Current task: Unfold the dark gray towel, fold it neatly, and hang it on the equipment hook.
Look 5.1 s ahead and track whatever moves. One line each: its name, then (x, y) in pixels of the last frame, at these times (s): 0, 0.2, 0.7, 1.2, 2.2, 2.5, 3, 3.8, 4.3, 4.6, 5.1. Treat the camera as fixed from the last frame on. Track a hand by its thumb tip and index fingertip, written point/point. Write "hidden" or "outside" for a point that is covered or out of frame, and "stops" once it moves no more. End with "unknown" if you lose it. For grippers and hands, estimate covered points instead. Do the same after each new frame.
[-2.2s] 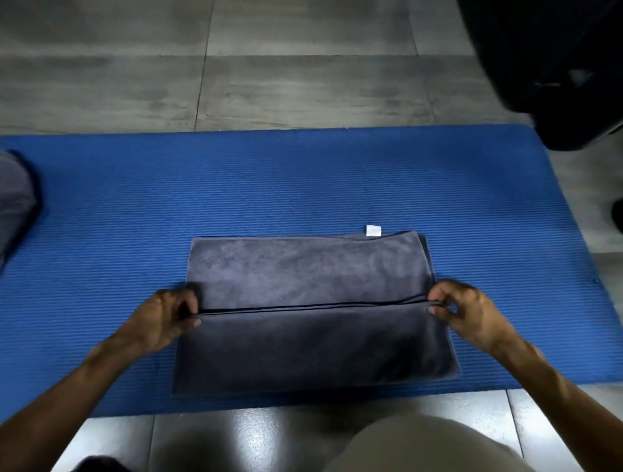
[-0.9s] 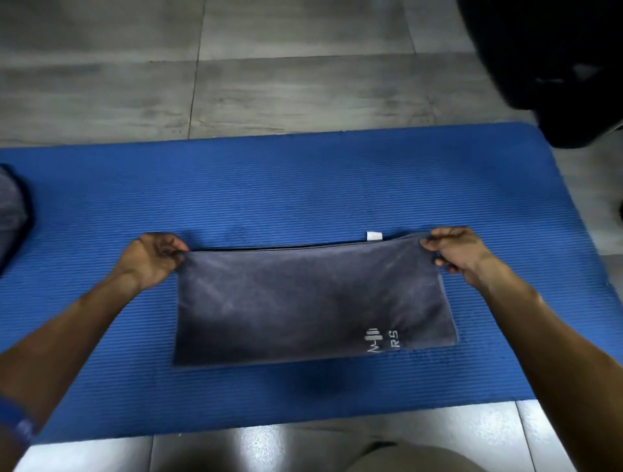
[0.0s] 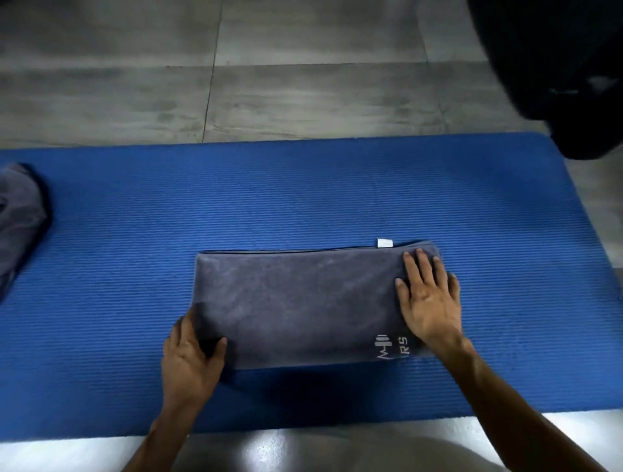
dark gray towel: (319, 307) (322, 307) (361, 299) (392, 301) (385, 299) (383, 297) (394, 264) hidden hidden hidden hidden
left hand: (226, 340)/(198, 312) (224, 337)/(208, 322) (376, 377)/(372, 315) (334, 363)/(337, 326) (349, 296)/(356, 251) (318, 362)/(344, 341) (358, 297)/(368, 261) unknown
right hand: (401, 280)/(410, 255) (377, 289)/(389, 268) (341, 288)/(343, 267) (435, 285)/(428, 254) (407, 277)/(413, 251) (403, 307)/(408, 280) (395, 296)/(386, 275) unknown

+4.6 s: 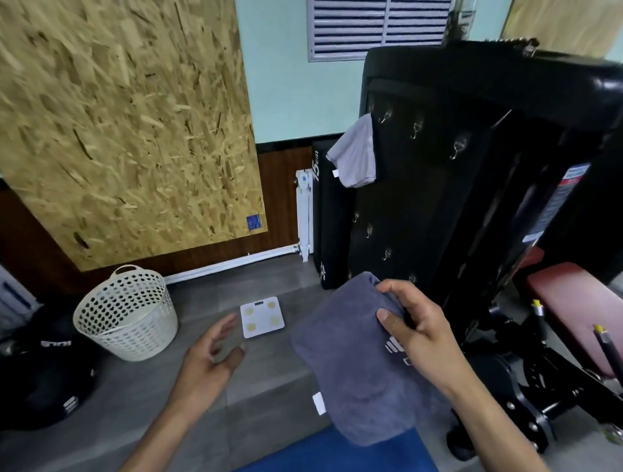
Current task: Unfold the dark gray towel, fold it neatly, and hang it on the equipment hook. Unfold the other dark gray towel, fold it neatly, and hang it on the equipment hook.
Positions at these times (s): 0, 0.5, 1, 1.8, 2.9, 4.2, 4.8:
dark gray towel: (362, 362) (348, 238) (337, 185) (362, 163) (365, 168) stops
left hand: (245, 349)/(243, 315) (281, 231)/(282, 213) (327, 150)/(333, 140) (374, 126)/(377, 122) (321, 207)/(321, 189) outside outside
right hand: (379, 312)/(373, 291) (357, 199)/(350, 182) (342, 146)/(342, 142) (384, 117)/(386, 113) (340, 227)/(342, 215) outside outside

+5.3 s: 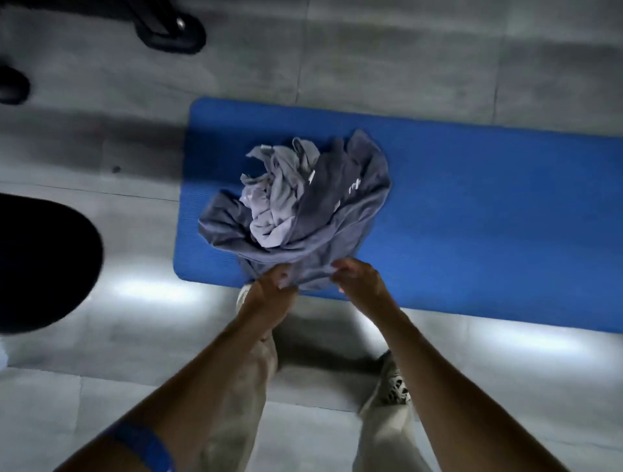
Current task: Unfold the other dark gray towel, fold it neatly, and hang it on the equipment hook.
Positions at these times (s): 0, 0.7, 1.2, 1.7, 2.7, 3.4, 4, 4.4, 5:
dark gray towel: (316, 245) (321, 203) hidden hidden hidden hidden hidden hidden hidden
left hand: (300, 286)/(297, 267) (286, 287)/(286, 246) unknown
right hand: (329, 276)/(329, 278) (308, 280)/(298, 273) unknown

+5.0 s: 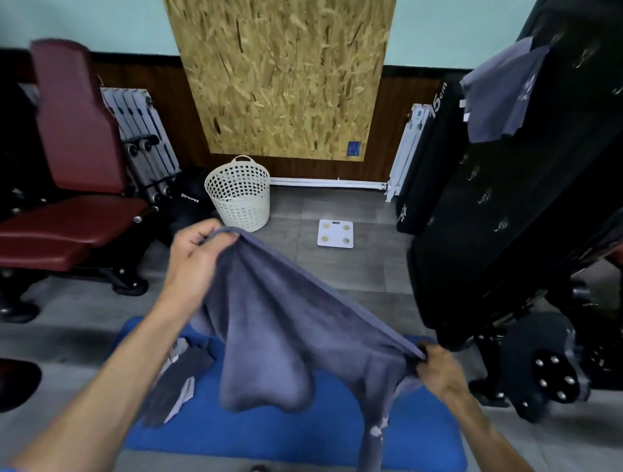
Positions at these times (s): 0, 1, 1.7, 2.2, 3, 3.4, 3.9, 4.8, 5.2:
dark gray towel: (297, 331) (322, 386) (321, 313) (320, 374) (321, 396) (318, 392) (323, 390) (324, 394) (317, 390)
left hand: (237, 234)/(215, 253) (227, 327)/(233, 325) (250, 333)/(254, 330) (260, 412)/(263, 402) (250, 452)/(260, 431) (324, 416)/(327, 395) (332, 420)/(338, 389) (331, 415)/(334, 398) (263, 412)/(257, 409)
right hand: (420, 364)/(408, 354) (436, 338)/(438, 339) (409, 345)/(410, 343) (387, 413)/(385, 413) (389, 451)/(389, 443) (381, 401)/(383, 397) (402, 365)/(402, 363) (384, 423)/(391, 418) (302, 391)/(301, 390)

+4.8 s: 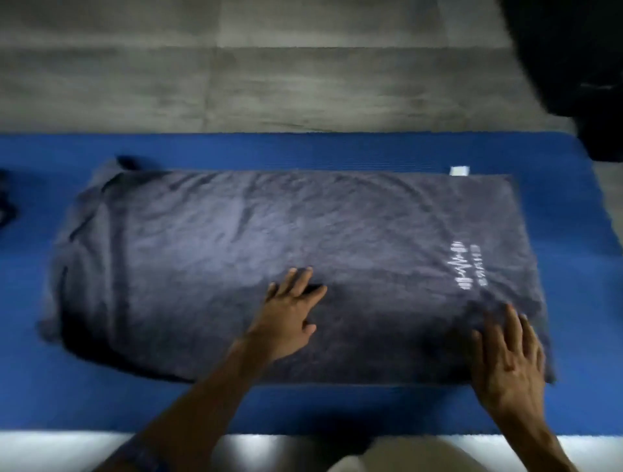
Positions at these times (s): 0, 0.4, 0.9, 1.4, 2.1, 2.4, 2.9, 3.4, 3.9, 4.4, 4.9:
dark gray towel: (297, 272) (278, 265) (202, 287) (189, 277) (207, 290) (200, 286) (302, 273) (357, 284) (370, 275) (325, 277) (235, 281)
left hand: (317, 323)/(324, 281) (110, 333)/(102, 324) (11, 354)/outside outside (38, 371)/(25, 364) (29, 343)/(18, 357) (284, 345)/(288, 343) (376, 358)/(376, 362) (252, 353)/(249, 338) (197, 373)/(190, 374) (118, 370)/(111, 353)
right hand: (473, 335)/(482, 319) (227, 270)/(228, 268) (92, 190)/(101, 170) (88, 191)/(77, 182) (85, 224)/(81, 200) (60, 233)/(68, 215) (276, 196)/(274, 198) (384, 221)/(368, 189) (302, 220)/(299, 205) (199, 219)/(218, 221) (242, 293)/(239, 264)

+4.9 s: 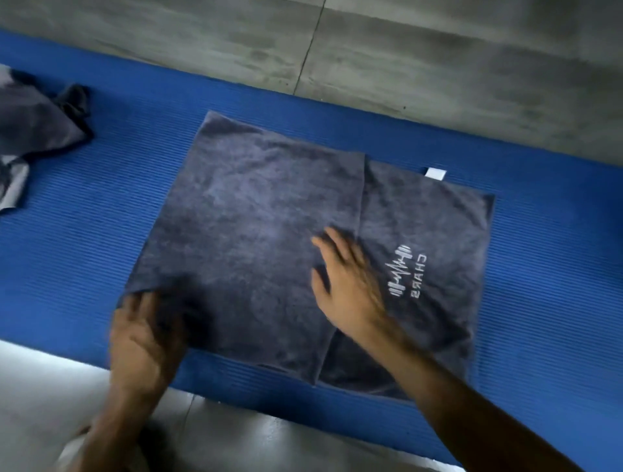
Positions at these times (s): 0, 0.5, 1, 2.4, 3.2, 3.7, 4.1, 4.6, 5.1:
dark gray towel: (311, 258) (317, 260) (319, 264) (358, 277) (357, 266) (352, 278) (345, 285) (350, 286) (365, 340)
left hand: (179, 318)/(172, 298) (329, 389)/(327, 354) (339, 382)/(340, 359) (324, 359)/(321, 338) (290, 219)/(282, 190) (217, 334)/(204, 306) (201, 340)/(201, 329) (198, 348)/(200, 329) (193, 371)/(196, 362)
right hand: (314, 272)/(315, 241) (400, 335)/(403, 306) (358, 166)/(356, 153) (401, 312)/(406, 285) (382, 268)/(398, 242) (404, 302)/(432, 274) (446, 393)/(459, 394) (463, 408)/(456, 400) outside/(489, 446)

